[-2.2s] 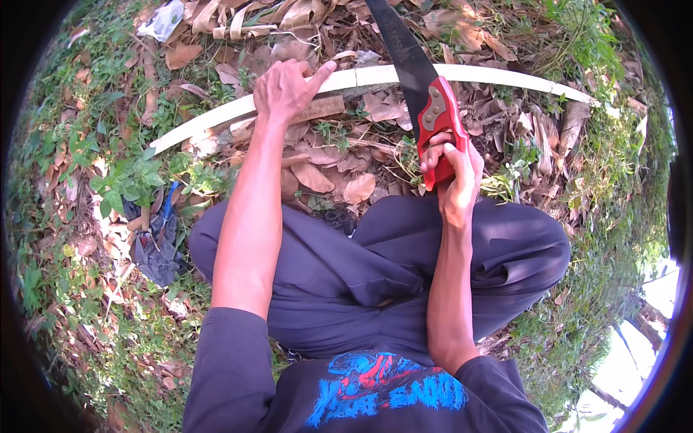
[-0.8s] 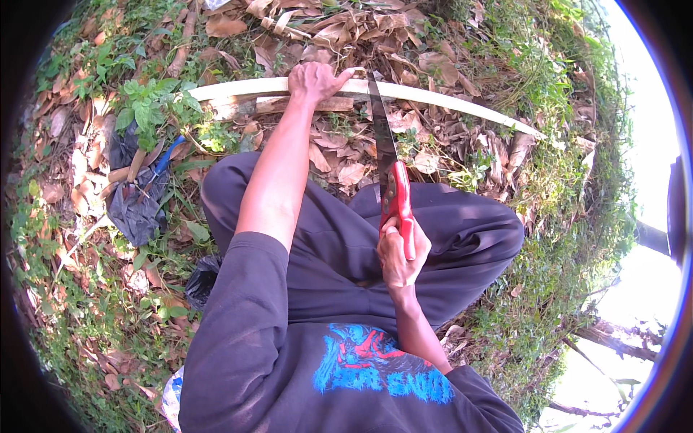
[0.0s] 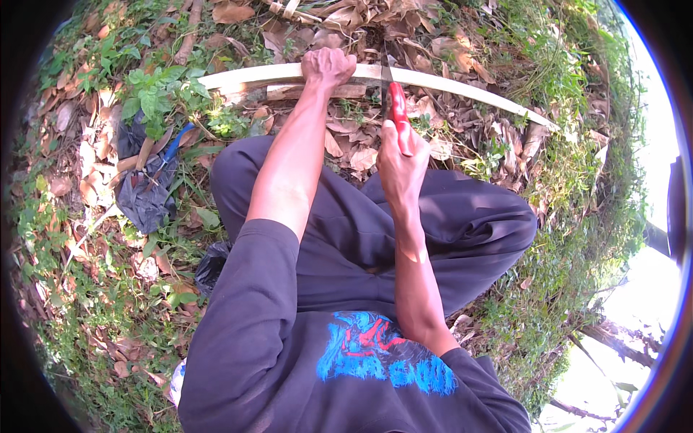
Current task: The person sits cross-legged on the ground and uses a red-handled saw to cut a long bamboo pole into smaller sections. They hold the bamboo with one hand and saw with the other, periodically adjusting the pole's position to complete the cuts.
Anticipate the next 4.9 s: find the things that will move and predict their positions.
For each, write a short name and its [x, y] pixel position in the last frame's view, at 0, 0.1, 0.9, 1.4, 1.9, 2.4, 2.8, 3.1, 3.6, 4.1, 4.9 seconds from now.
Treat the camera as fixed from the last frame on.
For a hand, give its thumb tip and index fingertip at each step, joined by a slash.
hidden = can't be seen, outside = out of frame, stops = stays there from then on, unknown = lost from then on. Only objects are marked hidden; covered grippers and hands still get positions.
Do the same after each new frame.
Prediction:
red-handled hand saw: [395, 92] [387, 92] [393, 116] [391, 129] [419, 107] [461, 81] [495, 113] [468, 140] [413, 138] [412, 127] [408, 131]
long split bamboo pole: [379, 73] [378, 73] [388, 79] [395, 79] [405, 84] [393, 80] [398, 78] [401, 79] [398, 79] stops
left hand: [346, 56]/[336, 68] [343, 58]/[334, 72] [349, 61]/[335, 65] [348, 78]/[330, 60] [357, 88]/[345, 76] [364, 81]/[352, 74] [363, 75]/[349, 69] [366, 80]/[350, 67] [369, 80]/[349, 68] [364, 65]/[346, 69] [348, 58]/[340, 64]
right hand: [386, 124]/[387, 147] [376, 127]/[376, 148] [381, 159]/[382, 170] [375, 173]/[371, 175] [413, 136]/[410, 151] [482, 67]/[477, 76] [506, 146]/[491, 155] [462, 179]/[451, 186] [400, 186]/[398, 193] [396, 170]/[397, 181] [397, 173]/[395, 190]

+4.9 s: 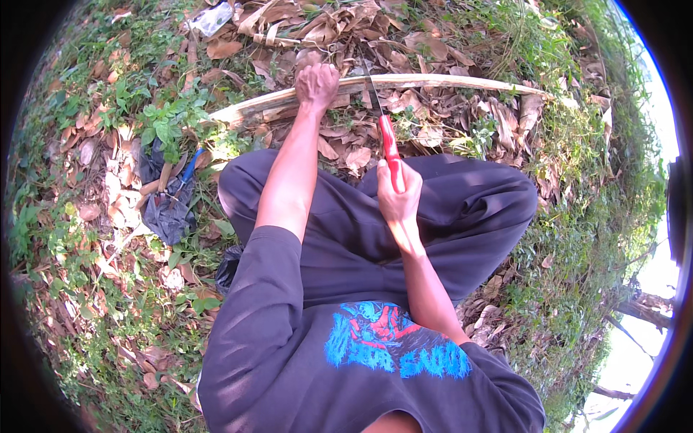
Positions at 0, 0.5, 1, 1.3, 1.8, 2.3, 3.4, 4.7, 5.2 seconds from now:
red-handled hand saw: [384, 121] [383, 107] [388, 130] [391, 130] [385, 117] [383, 126] [377, 115] [404, 34] outside
left hand: [331, 70]/[326, 77] [330, 72]/[324, 80] [330, 67]/[322, 80] [332, 70]/[325, 81] [329, 70]/[325, 81] [325, 72]/[320, 85] [336, 71]/[326, 82] [348, 85]/[333, 66] [348, 93]/[340, 76]
right hand: [382, 161]/[383, 177] [381, 144]/[382, 156] [387, 176]/[389, 191] [389, 176]/[387, 188] [385, 160]/[385, 175] [380, 169]/[383, 184] [375, 150]/[378, 164] outside/[387, 8] outside

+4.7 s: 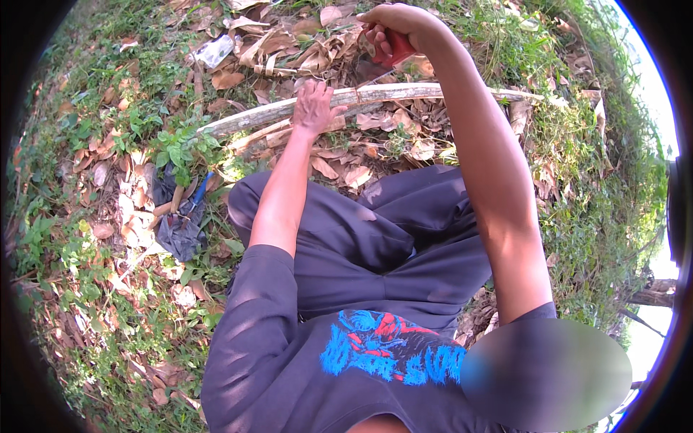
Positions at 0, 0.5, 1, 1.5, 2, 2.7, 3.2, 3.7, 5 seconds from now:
red-handled hand saw: [388, 56] [404, 18] [405, 110] [377, 133] [376, 135] [369, 123] [369, 135] [373, 142] [371, 124]
left hand: [344, 109]/[329, 92] [345, 117]/[336, 100] [341, 107]/[335, 100] [346, 104]/[337, 99] stops
right hand: [358, 16]/[370, 34] outside/[417, 4] [400, 155]/[401, 164] [375, 171]/[376, 180] [377, 173]/[380, 183] [370, 157]/[375, 173] [370, 167]/[373, 180] [374, 176]/[378, 190] [374, 164]/[377, 175]

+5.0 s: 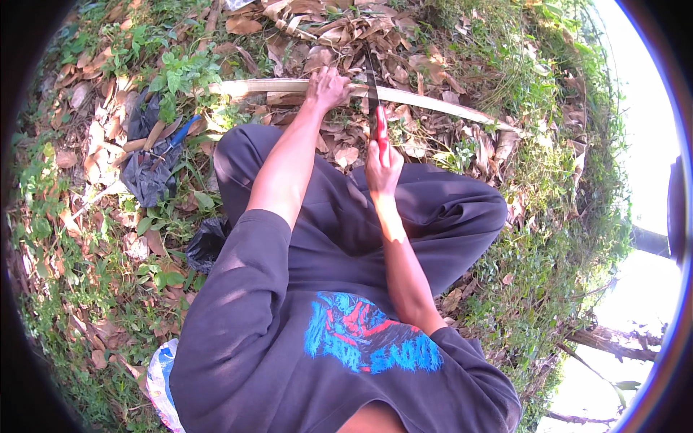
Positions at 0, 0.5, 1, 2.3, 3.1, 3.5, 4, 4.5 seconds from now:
red-handled hand saw: [378, 108] [380, 110] [379, 120] [375, 115] [380, 100] [383, 100] [378, 103] [376, 139]
long split bamboo pole: [369, 92] [372, 92] [372, 93] [378, 92] [370, 94] [369, 92] [370, 93] [404, 97]
left hand: [351, 88]/[346, 81] [351, 94]/[348, 82] [348, 94]/[344, 84] [342, 92]/[342, 82] [352, 95]/[346, 89] [351, 93]/[347, 85] [348, 93]/[345, 86] [331, 96]/[332, 79]
right hand: [371, 147]/[370, 158] [373, 148]/[373, 160] [369, 154]/[368, 167] [367, 151]/[367, 162] [376, 132]/[374, 144] [376, 135]/[376, 148] [373, 136]/[373, 149] [366, 171]/[364, 178]

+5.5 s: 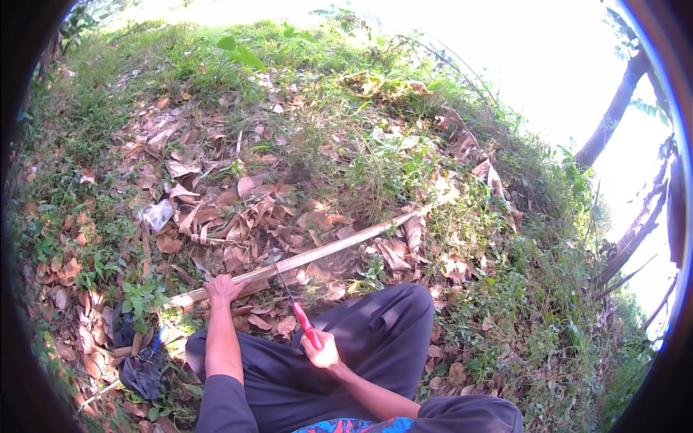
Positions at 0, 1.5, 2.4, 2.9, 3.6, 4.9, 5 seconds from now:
red-handled hand saw: [297, 306] [294, 297] [292, 306] [295, 306] [281, 276] [291, 265] [289, 274]
long split bamboo pole: [300, 260] [290, 262] [291, 260] [287, 262] [279, 267] stops
left hand: [249, 281]/[227, 283] [247, 282]/[231, 279] [245, 282]/[229, 279] [248, 283]/[234, 279] [248, 282]/[233, 279] [251, 281]/[235, 276] [253, 281]/[237, 273]
right hand: [301, 338]/[303, 341] [300, 325]/[302, 332] [301, 336]/[304, 341] [306, 336]/[308, 340] [293, 309]/[297, 315] [300, 269]/[299, 274] [300, 289]/[298, 293]

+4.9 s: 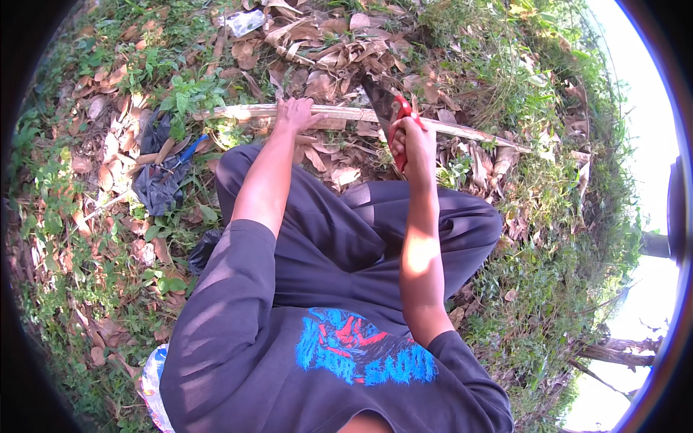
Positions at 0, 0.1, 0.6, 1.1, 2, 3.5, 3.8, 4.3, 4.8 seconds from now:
red-handled hand saw: [391, 114] [382, 122] [374, 142] [373, 150] [378, 147] [418, 137] [432, 130] [417, 94] [416, 73]
left hand: [326, 116]/[309, 105] [328, 117]/[313, 103] [330, 111]/[321, 103] [332, 107]/[321, 102] [337, 112]/[317, 105] [341, 119]/[324, 100] [334, 124]/[335, 105] [339, 120]/[308, 117] [340, 118]/[310, 123]
right hand: [398, 122]/[394, 127] [385, 143]/[381, 147] [368, 184]/[363, 188] [366, 191]/[360, 197] [379, 184]/[373, 190] [428, 177]/[421, 177] [443, 175]/[435, 173] [392, 127]/[395, 131] [376, 89]/[391, 93]

